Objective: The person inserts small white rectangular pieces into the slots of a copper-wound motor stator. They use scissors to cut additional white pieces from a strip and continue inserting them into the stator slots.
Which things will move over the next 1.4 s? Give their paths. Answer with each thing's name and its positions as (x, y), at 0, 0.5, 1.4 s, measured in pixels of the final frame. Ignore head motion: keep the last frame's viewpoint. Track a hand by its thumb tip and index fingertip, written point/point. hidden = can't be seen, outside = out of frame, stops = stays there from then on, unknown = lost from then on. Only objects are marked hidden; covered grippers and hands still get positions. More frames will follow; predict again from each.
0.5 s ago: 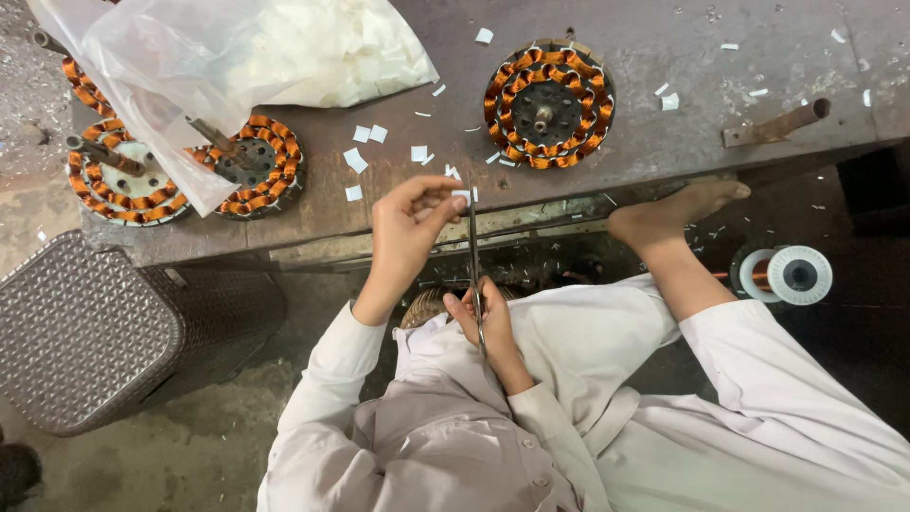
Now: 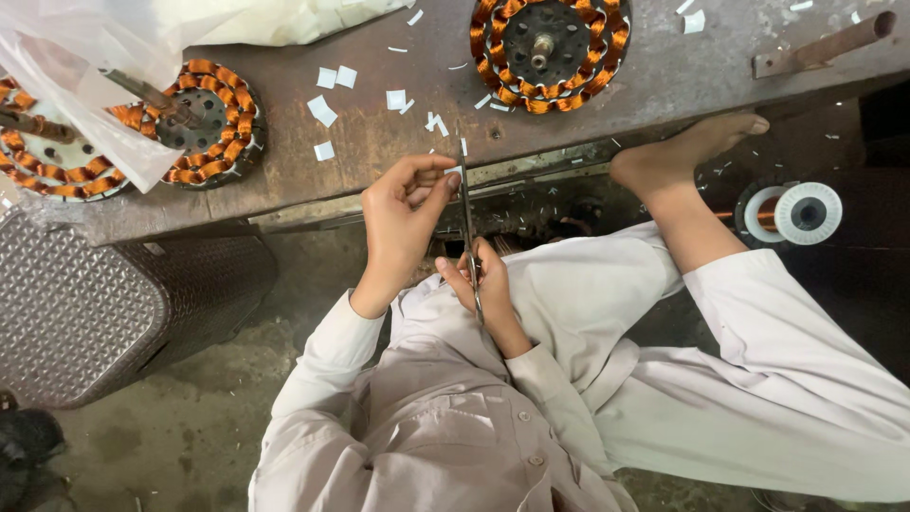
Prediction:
large metal scissors: (469, 242) (464, 234) outside
small white paper strip: (452, 172) (450, 169) (462, 144)
left hand: (452, 178)/(447, 161) (450, 178)/(446, 159) (457, 151)/(459, 134)
right hand: (439, 262)/(466, 271) (442, 266)/(470, 278) (685, 56)/(718, 63)

